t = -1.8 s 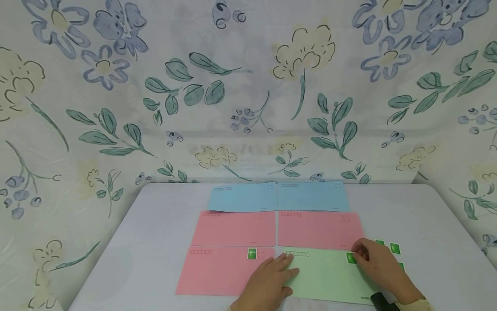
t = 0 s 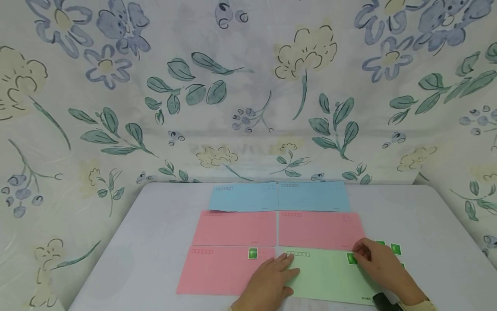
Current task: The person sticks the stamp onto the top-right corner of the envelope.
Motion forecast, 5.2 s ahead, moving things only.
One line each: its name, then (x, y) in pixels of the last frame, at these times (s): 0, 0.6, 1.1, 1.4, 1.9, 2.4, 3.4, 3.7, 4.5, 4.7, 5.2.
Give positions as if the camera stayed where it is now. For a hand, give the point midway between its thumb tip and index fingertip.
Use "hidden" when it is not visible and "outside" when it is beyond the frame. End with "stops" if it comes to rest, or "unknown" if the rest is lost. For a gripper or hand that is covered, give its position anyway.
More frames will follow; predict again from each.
left hand: (282, 280) (282, 281) (281, 279) (279, 275) (269, 261) (253, 244) (225, 225) (219, 224) (208, 227) (207, 229) (207, 231)
right hand: (338, 251) (340, 249) (343, 245) (347, 242) (351, 239) (357, 236) (368, 230) (367, 231) (365, 235) stops

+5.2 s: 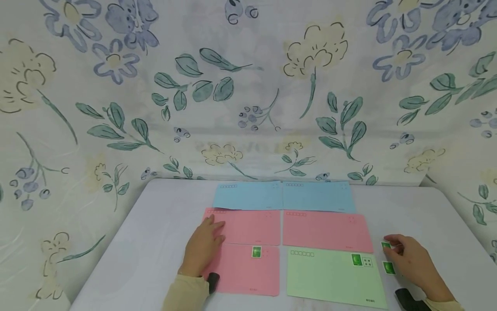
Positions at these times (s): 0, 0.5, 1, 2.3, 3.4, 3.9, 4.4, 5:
green postage stamp: (387, 246) (387, 246) (386, 247) (384, 245) (372, 238) (360, 234) (349, 232) (338, 230)
right hand: (371, 240) (374, 241) (374, 242) (373, 238) (362, 233) (350, 229) (338, 228) (327, 225)

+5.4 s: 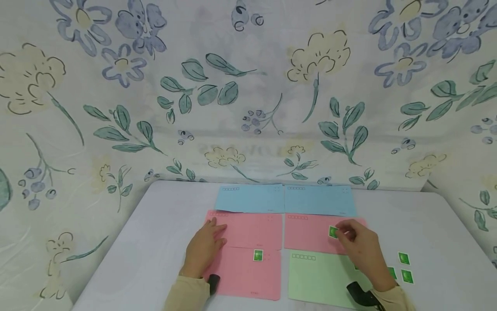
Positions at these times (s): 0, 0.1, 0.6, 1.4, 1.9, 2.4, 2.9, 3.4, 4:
green postage stamp: (333, 232) (331, 232) (320, 228) (306, 226) (297, 225) (289, 223) (279, 221) (273, 219) (268, 215)
right hand: (322, 228) (320, 228) (309, 225) (294, 222) (286, 221) (278, 219) (269, 216) (263, 214) (258, 210)

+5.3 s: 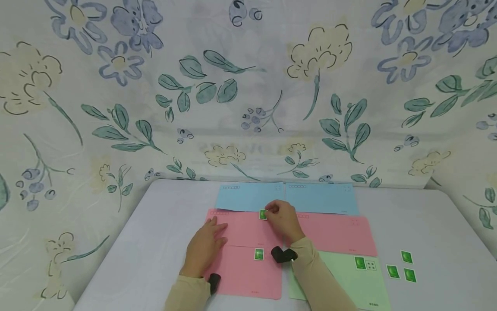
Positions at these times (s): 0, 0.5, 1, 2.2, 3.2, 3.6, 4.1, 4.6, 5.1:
right hand: (253, 209) (253, 210) (253, 210) (253, 211) (253, 211) (252, 211) (251, 207) (252, 204) (261, 203)

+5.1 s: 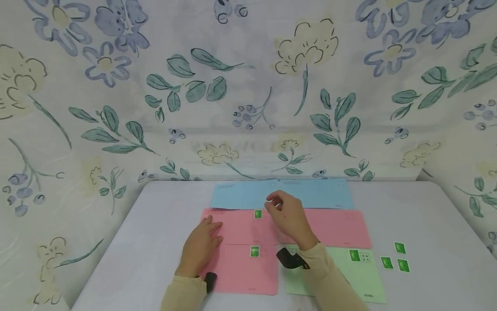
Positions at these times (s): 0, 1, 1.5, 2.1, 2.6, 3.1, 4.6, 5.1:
left hand: (209, 229) (208, 228) (213, 226) (220, 223) (233, 222) (251, 222) (282, 223) (285, 225)
right hand: (254, 201) (277, 207) (291, 210) (316, 214) (335, 217) (354, 221) (389, 232) (392, 235)

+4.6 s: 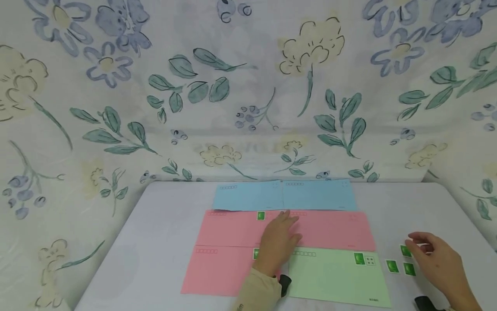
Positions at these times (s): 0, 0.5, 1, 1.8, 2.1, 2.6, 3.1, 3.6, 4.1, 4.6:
right hand: (395, 235) (398, 238) (398, 243) (397, 247) (397, 247) (396, 247) (399, 247) (400, 246) stops

